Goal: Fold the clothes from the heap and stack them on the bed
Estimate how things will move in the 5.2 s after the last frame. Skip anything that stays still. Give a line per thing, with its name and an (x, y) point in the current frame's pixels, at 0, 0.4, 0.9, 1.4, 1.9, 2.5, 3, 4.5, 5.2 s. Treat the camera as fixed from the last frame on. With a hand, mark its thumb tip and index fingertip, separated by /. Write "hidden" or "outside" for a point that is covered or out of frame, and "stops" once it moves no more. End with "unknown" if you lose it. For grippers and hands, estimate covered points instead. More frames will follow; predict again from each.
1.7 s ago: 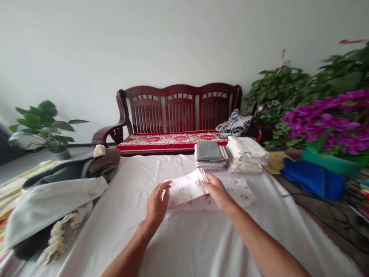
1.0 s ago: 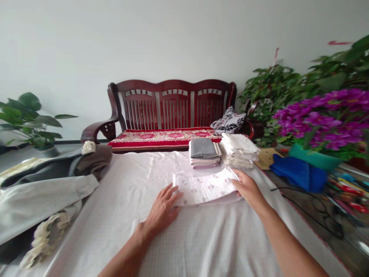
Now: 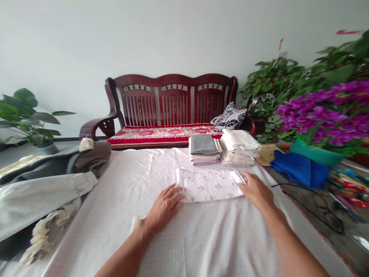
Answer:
white floral-print garment: (210, 186) (209, 186) (210, 186) (211, 185) (171, 185) (170, 189) stops
left hand: (178, 203)/(185, 198) (174, 191)/(176, 180) (179, 179)/(176, 177) (177, 177)/(178, 176) (140, 180)/(139, 172) (161, 185)/(158, 174) (159, 189)/(157, 175) (154, 191)/(152, 178) (154, 191)/(152, 179)
right hand: (242, 182)/(241, 173) (237, 178)/(239, 177) (235, 178)/(238, 181) (234, 177)/(235, 171) (200, 179)/(201, 170) (183, 188)/(182, 176) (186, 190)/(184, 177) stops

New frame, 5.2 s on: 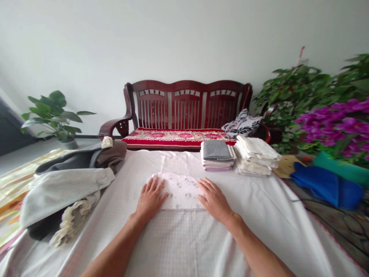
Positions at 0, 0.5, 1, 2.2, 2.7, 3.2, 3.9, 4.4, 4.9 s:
white floral-print garment: (182, 192) (182, 192) (182, 193) (177, 191) (174, 191) (173, 189) (190, 187) (193, 189) (197, 189)
right hand: (200, 194)/(196, 182) (200, 194)/(196, 182) (200, 194)/(196, 182) (200, 194)/(197, 182) (179, 197)/(177, 182) (178, 199)/(174, 186) (193, 175)/(187, 178) (204, 183)/(201, 172) (209, 184)/(205, 176)

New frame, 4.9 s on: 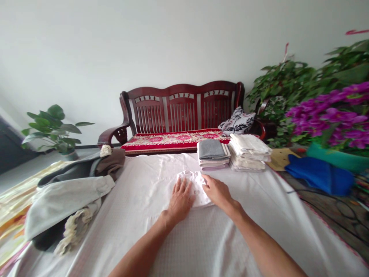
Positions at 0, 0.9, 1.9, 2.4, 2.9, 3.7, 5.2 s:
white floral-print garment: (195, 189) (191, 191) (195, 192) (195, 192) (198, 190) (181, 174) (176, 184)
left hand: (193, 195)/(192, 182) (183, 171)/(183, 172) (193, 189)/(192, 177) (178, 186)/(174, 178) (202, 193)/(202, 188) (173, 176)/(169, 168) (161, 183)/(156, 177)
right hand: (206, 183)/(202, 175) (198, 192)/(196, 179) (199, 192)/(197, 179) (210, 181)/(212, 179) (203, 183)/(206, 187) (195, 160)/(189, 162) (187, 183)/(183, 176)

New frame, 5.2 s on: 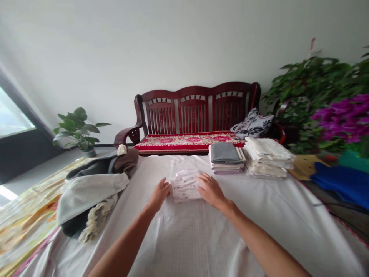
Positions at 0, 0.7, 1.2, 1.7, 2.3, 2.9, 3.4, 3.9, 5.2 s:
white floral-print garment: (187, 186) (189, 183) (185, 183) (184, 185) (188, 183) (189, 182) (194, 176) (194, 185) (192, 176)
left hand: (172, 184)/(168, 178) (178, 186)/(177, 185) (177, 173)/(181, 172) (178, 188)/(177, 184) unknown
right hand: (198, 187)/(195, 179) (181, 202)/(176, 186) (190, 178)/(186, 168) (187, 179)/(187, 171) (184, 199)/(176, 188) (186, 197)/(183, 178) (203, 173)/(202, 172) (212, 182)/(209, 173) (205, 172)/(207, 167)

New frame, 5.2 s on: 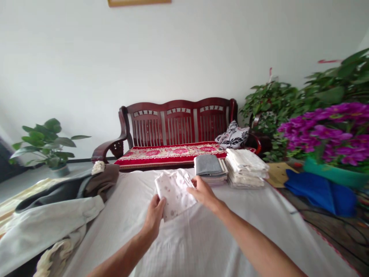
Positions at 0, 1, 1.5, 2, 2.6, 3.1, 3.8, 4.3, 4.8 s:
white floral-print garment: (176, 192) (208, 160) (210, 162) (209, 161) (207, 162) (211, 162) stops
plain white pants: (46, 224) (46, 224) (46, 224) (46, 224) (46, 224) (46, 224) (28, 238) (11, 251) (11, 251)
left hand: (168, 191)/(168, 192) (198, 161)/(198, 156) (207, 166)/(207, 160) (206, 166)/(206, 161) (165, 212)/(169, 201) (113, 215)/(123, 199) (89, 209)/(85, 220) (84, 195)/(76, 196) (62, 183)/(65, 184)
right hand: (190, 187)/(191, 181) (217, 157)/(214, 150) (212, 161)/(213, 157) (212, 161)/(213, 156) (212, 160)/(210, 156) (190, 206)/(185, 201) (191, 210)/(185, 207) stops

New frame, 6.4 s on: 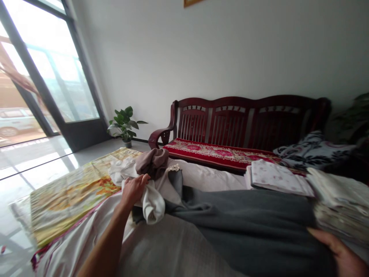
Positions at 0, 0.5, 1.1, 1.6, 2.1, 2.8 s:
dark grey pants with lace cuffs: (242, 219) (252, 231) (251, 236) (257, 240) (259, 239) (254, 237)
plain white pants: (144, 194) (131, 191) (126, 193) stops
left hand: (147, 177)/(150, 181) (134, 182)/(129, 191) (178, 190)/(179, 187) (177, 180)/(180, 178) (176, 205)/(177, 203) (163, 188)/(164, 186)
right hand: (299, 223)/(292, 218) (314, 243)/(306, 236) (323, 246)/(316, 231) (329, 250)/(312, 239) (327, 252)/(317, 241) (325, 249)/(316, 241)

